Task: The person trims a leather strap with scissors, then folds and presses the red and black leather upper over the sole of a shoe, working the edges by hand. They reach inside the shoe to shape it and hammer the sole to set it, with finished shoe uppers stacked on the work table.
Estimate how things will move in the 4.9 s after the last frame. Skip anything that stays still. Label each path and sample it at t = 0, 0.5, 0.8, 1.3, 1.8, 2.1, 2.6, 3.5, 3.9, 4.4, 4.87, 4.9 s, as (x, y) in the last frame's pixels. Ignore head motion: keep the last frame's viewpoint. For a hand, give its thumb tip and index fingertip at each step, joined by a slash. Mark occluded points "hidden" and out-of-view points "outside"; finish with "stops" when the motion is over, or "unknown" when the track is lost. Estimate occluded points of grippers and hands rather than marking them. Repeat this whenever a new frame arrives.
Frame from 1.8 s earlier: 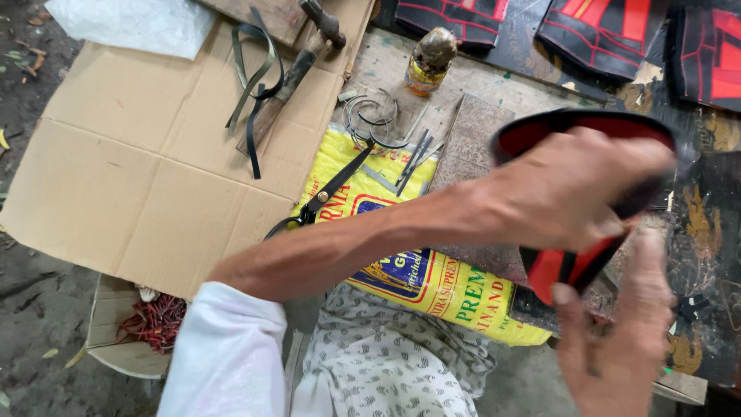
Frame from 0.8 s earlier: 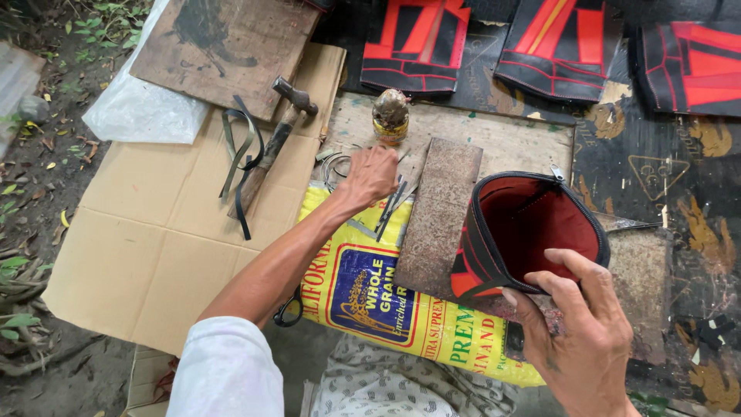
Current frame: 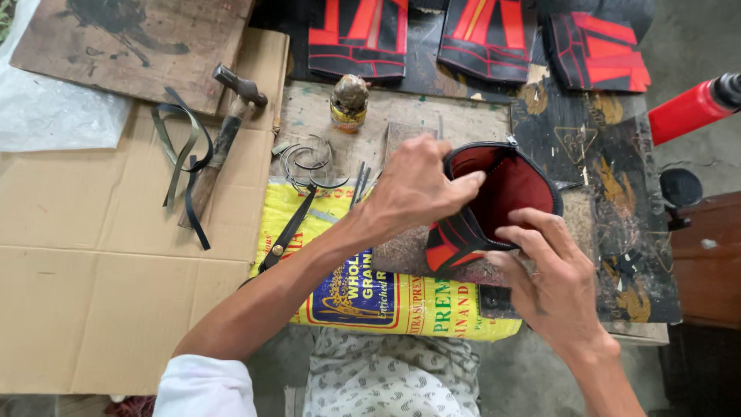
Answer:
red and black zippered leather upper: (496, 206) (515, 206) (479, 219) (460, 221) (462, 227) (460, 235) stops
thin straight metal strip: (440, 130) (467, 143) (457, 101) hidden hidden hidden hidden hidden hidden hidden hidden hidden
left hand: (478, 177)/(448, 161) (465, 193)/(464, 177) (435, 144)/(463, 133) (473, 243)/(470, 244) (471, 258)/(466, 260) (475, 262)/(470, 264) (477, 264)/(471, 267) (481, 265)/(473, 267) (476, 260)/(467, 263) (486, 279)/(477, 281) stops
right hand: (497, 247)/(509, 224) (559, 217)/(546, 174) (526, 230)/(524, 193) (525, 218)/(520, 189) (537, 225)/(528, 204) (534, 235)/(526, 216) (526, 228)/(519, 210) (528, 232)/(517, 210) (526, 233)/(518, 213) stops

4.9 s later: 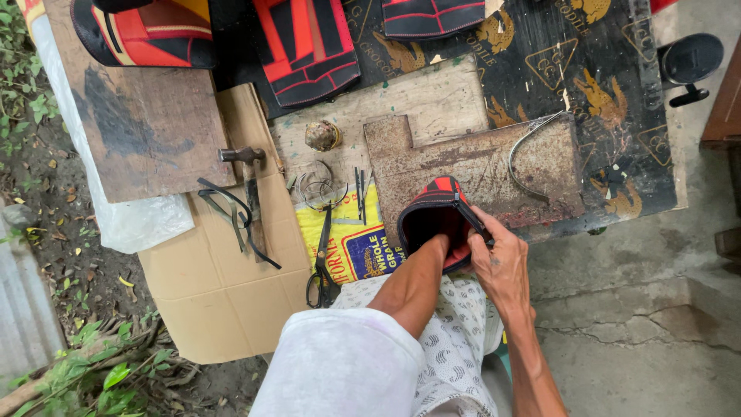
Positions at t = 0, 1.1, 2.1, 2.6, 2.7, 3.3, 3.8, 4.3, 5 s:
red and black zippered leather upper: (438, 222) (432, 220) (429, 219) (426, 218) (431, 219) (434, 235) (416, 216) (412, 216) (415, 210)
left hand: (476, 241)/(471, 240) (462, 222)/(456, 223) (457, 209)/(449, 210) (460, 206)/(451, 206) (466, 218)/(457, 218) (448, 212)/(443, 206) (413, 275)/(415, 256) (433, 188)/(429, 185) (427, 181)/(424, 181)
right hand: (477, 233)/(476, 205) (473, 227)/(469, 197) (471, 231)/(469, 203) (469, 227)/(468, 200) (470, 223)/(471, 192) (469, 233)/(479, 186) (459, 224)/(450, 187) (446, 233)/(434, 188) (455, 231)/(438, 188)

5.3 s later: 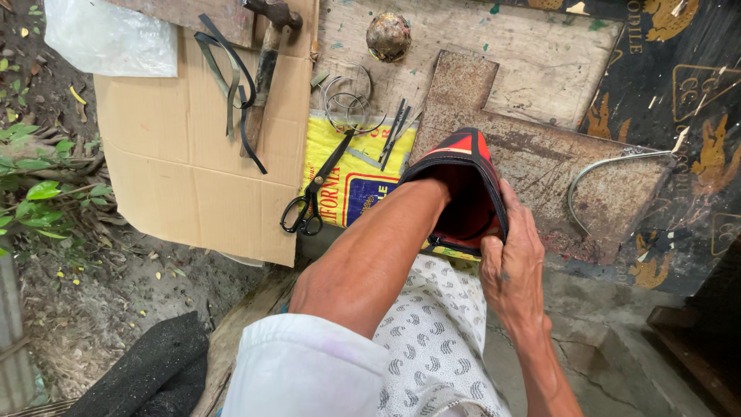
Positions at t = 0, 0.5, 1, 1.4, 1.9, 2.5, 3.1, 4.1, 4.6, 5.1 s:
red and black zippered leather upper: (456, 189) (455, 188) (451, 187) (457, 188) (444, 183) (436, 181) (435, 181) (463, 185) (472, 190) (476, 192)
left hand: (482, 161)/(477, 158) (480, 162)/(477, 161) (476, 162)/(472, 162) (436, 234)/(434, 232) (458, 164)/(455, 163) (455, 158)/(451, 157) (461, 159)/(456, 157) (424, 174)/(433, 161) (434, 176)/(442, 160) (437, 177)/(450, 160)
right hand: (499, 237)/(507, 180) (499, 239)/(506, 183) (496, 238)/(504, 181) (495, 221)/(512, 172) (485, 210)/(479, 159) (479, 210)/(472, 159) (478, 211)/(474, 160) (443, 202)/(447, 199) (431, 173)/(434, 157) (432, 187)/(432, 169)

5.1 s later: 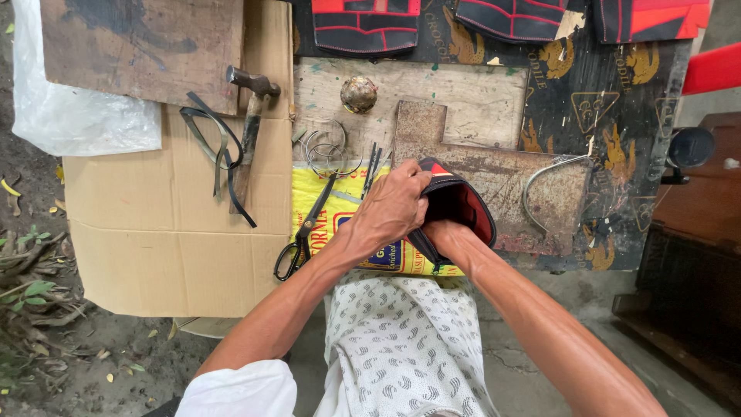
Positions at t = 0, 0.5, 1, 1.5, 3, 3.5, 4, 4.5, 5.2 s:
right hand: (410, 214)/(406, 199) (404, 202)/(405, 177) (407, 205)/(405, 187) (408, 214)/(402, 194) (408, 214)/(402, 193) (412, 210)/(411, 192) (414, 212)/(414, 191) (416, 203)/(415, 185) (416, 202)/(415, 185)

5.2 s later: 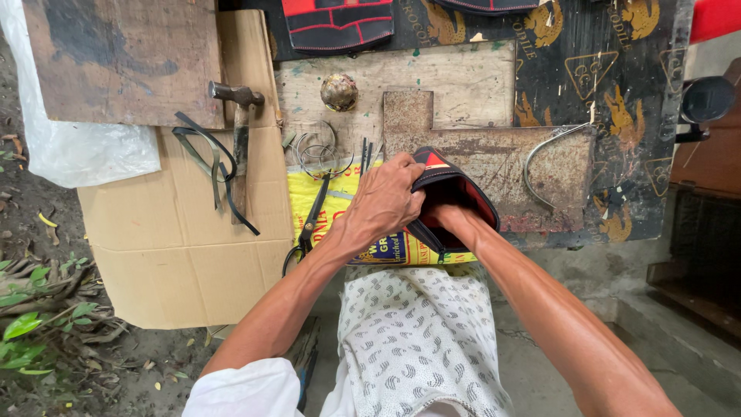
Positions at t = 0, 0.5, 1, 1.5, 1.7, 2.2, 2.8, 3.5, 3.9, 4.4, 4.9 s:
right hand: (415, 192)/(412, 175) (411, 207)/(407, 187) (414, 209)/(412, 186) (414, 202)/(410, 184) (413, 194)/(411, 178) (412, 188)/(411, 174) (411, 185)/(411, 175) (407, 180)/(403, 164) (408, 183)/(406, 169) (407, 182)/(404, 169) (396, 176)/(391, 164)

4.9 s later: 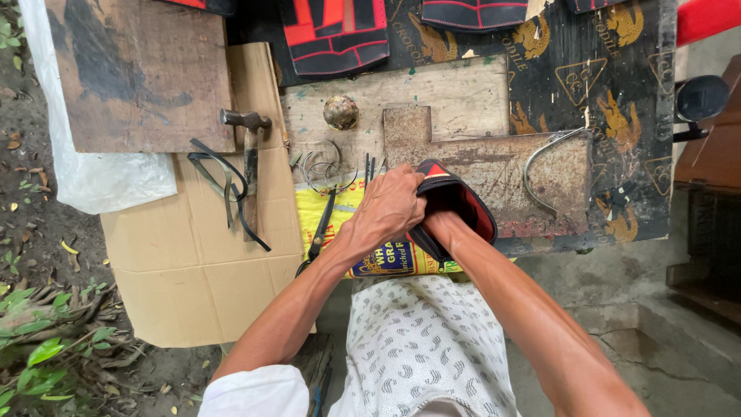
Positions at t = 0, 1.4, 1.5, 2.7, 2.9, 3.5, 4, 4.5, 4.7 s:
red and black zippered leather upper: (452, 211) (455, 210) (450, 209) (447, 200) (442, 197) (437, 201) stops
wooden-handled hammer: (250, 164) (250, 164) (250, 164) (250, 164) (250, 164) (250, 164) (245, 143) (207, 159) (175, 163)
left hand: (417, 197)/(421, 182) (422, 200)/(423, 185) (412, 203)/(414, 185) (411, 209)/(412, 177) (423, 198)/(408, 165) (277, 179)/(266, 172) (251, 134)/(243, 126) (226, 154)/(214, 144) (197, 163)/(175, 147)
right hand: (399, 188)/(394, 177) (439, 230)/(420, 200) (470, 282)/(452, 246) (451, 283)/(453, 260) (445, 258)/(441, 235) (442, 251)/(437, 234) stops

